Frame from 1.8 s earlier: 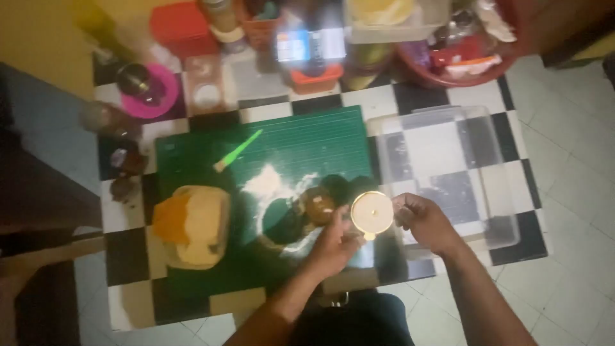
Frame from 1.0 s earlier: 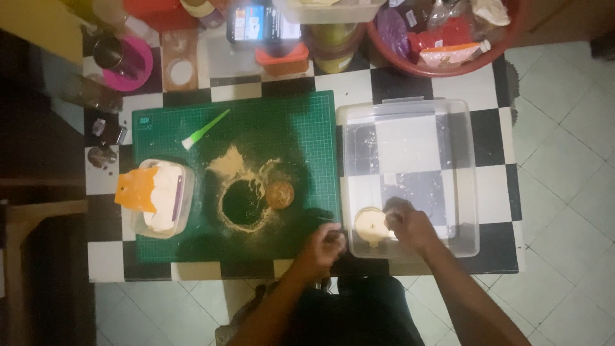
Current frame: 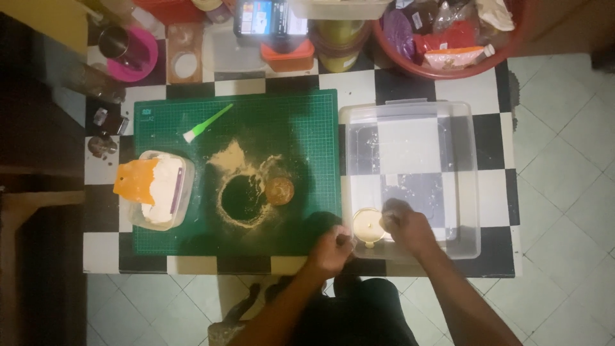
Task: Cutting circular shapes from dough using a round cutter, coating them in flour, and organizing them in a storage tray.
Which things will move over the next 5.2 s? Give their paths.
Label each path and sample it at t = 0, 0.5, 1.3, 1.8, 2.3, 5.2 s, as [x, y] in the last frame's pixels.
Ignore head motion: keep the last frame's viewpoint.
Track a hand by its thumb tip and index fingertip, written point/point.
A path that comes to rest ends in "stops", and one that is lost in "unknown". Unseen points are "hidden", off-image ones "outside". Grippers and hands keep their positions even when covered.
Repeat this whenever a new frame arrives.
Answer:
purple dough scraper: [177, 190] [163, 190] [141, 190] [143, 172] [153, 185] [177, 182]
left hand: [354, 243]/[351, 237] [304, 244]/[305, 235] [116, 187]/[110, 170] [118, 187]/[119, 179] [112, 198]/[114, 187] outside/[0, 306]
right hand: [385, 218]/[384, 211] [359, 193]/[356, 192] [139, 197]/[157, 185] [141, 174]/[152, 167] [149, 189]/[165, 175] outside

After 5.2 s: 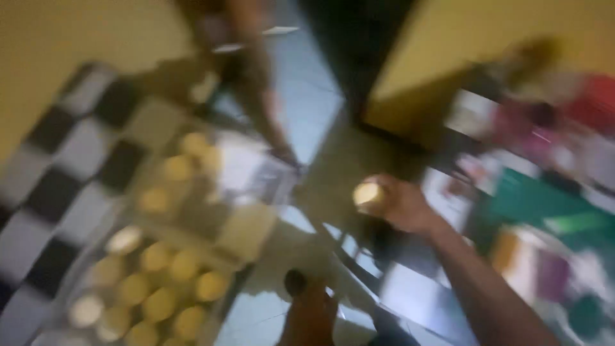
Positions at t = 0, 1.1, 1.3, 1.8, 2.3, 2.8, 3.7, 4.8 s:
pale dough ball: [367, 196] [518, 275] [528, 279] [520, 277] [525, 274] [543, 278] outside outside
left hand: [326, 335]/[330, 318] [527, 323]/[506, 304] [522, 319]/[505, 301] [513, 314]/[495, 298] [511, 316]/[495, 299] [524, 320]/[514, 303] outside outside
right hand: [361, 207]/[364, 180] [503, 285]/[503, 255] [514, 296]/[511, 267] [519, 294]/[515, 271] [547, 305]/[517, 288] [530, 294]/[521, 262] outside outside

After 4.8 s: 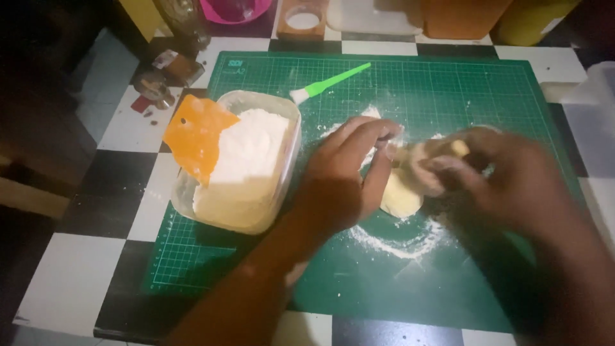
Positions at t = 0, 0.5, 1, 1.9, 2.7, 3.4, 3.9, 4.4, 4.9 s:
round wooden press with handle: [434, 165] [409, 194] [401, 196] [403, 202] [410, 195] [409, 198] [411, 192] [409, 189] [400, 194]
left hand: [392, 151]/[397, 126] [389, 150]/[398, 133] [387, 151]/[396, 134] [389, 154]/[397, 135] [389, 154]/[399, 138] [389, 155]/[400, 141] [386, 155]/[396, 139] stops
right hand: [450, 168]/[438, 152] [408, 197]/[400, 186] [394, 193]/[394, 201] [398, 206]/[394, 191] [405, 199]/[401, 189] [407, 202]/[402, 186] [413, 190]/[411, 180] [404, 187]/[403, 178] [395, 194]/[391, 182]

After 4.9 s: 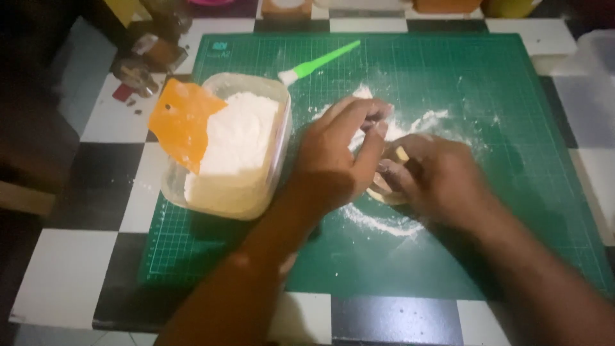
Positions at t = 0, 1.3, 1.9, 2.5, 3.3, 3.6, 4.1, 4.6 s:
round wooden press with handle: [395, 173] [401, 175] [392, 182] [420, 163] [403, 177] [399, 176] [402, 174] [396, 176]
right hand: [390, 173]/[386, 162] [397, 181]/[395, 166] [382, 185]/[382, 177] [413, 157]/[400, 160] [398, 175]/[395, 173] [397, 168]/[407, 166] [398, 171]/[401, 165] [394, 174]/[393, 163]

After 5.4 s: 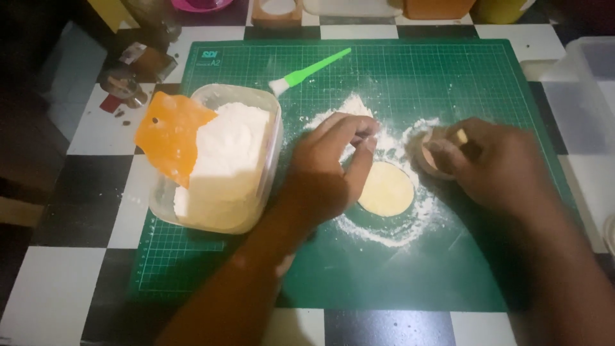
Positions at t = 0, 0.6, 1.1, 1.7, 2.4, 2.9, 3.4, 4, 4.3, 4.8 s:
pale dough ball: [385, 188] [383, 189] [384, 189] [383, 190] [381, 188] [380, 184] [382, 183] [382, 185] [379, 179] [372, 191]
right hand: [437, 149]/[443, 144] [399, 208]/[388, 186] [393, 210]/[384, 190] [389, 220]/[394, 209] [392, 212]/[393, 205] [387, 204]/[386, 203] [386, 205]/[376, 187] [389, 204]/[391, 199] [381, 203]/[385, 198] [381, 200]/[384, 200]

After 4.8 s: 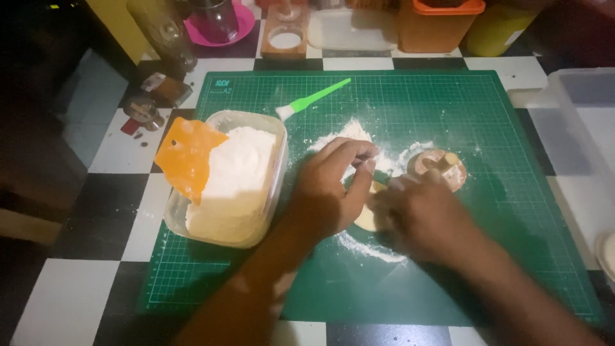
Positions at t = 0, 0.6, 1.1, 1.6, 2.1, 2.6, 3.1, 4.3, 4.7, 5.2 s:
pale dough ball: [372, 207] [372, 197] [382, 206] [384, 220] [383, 203] [380, 203] [370, 203] [377, 195] [381, 190] [384, 201]
right hand: [380, 215]/[383, 215] [377, 212]/[373, 213] [396, 206]/[388, 195] [407, 225]/[388, 208] [409, 219]/[396, 198] [370, 233]/[397, 231] [381, 235]/[387, 241] [390, 238]/[384, 224] [385, 233]/[387, 209] [387, 224]/[393, 190]

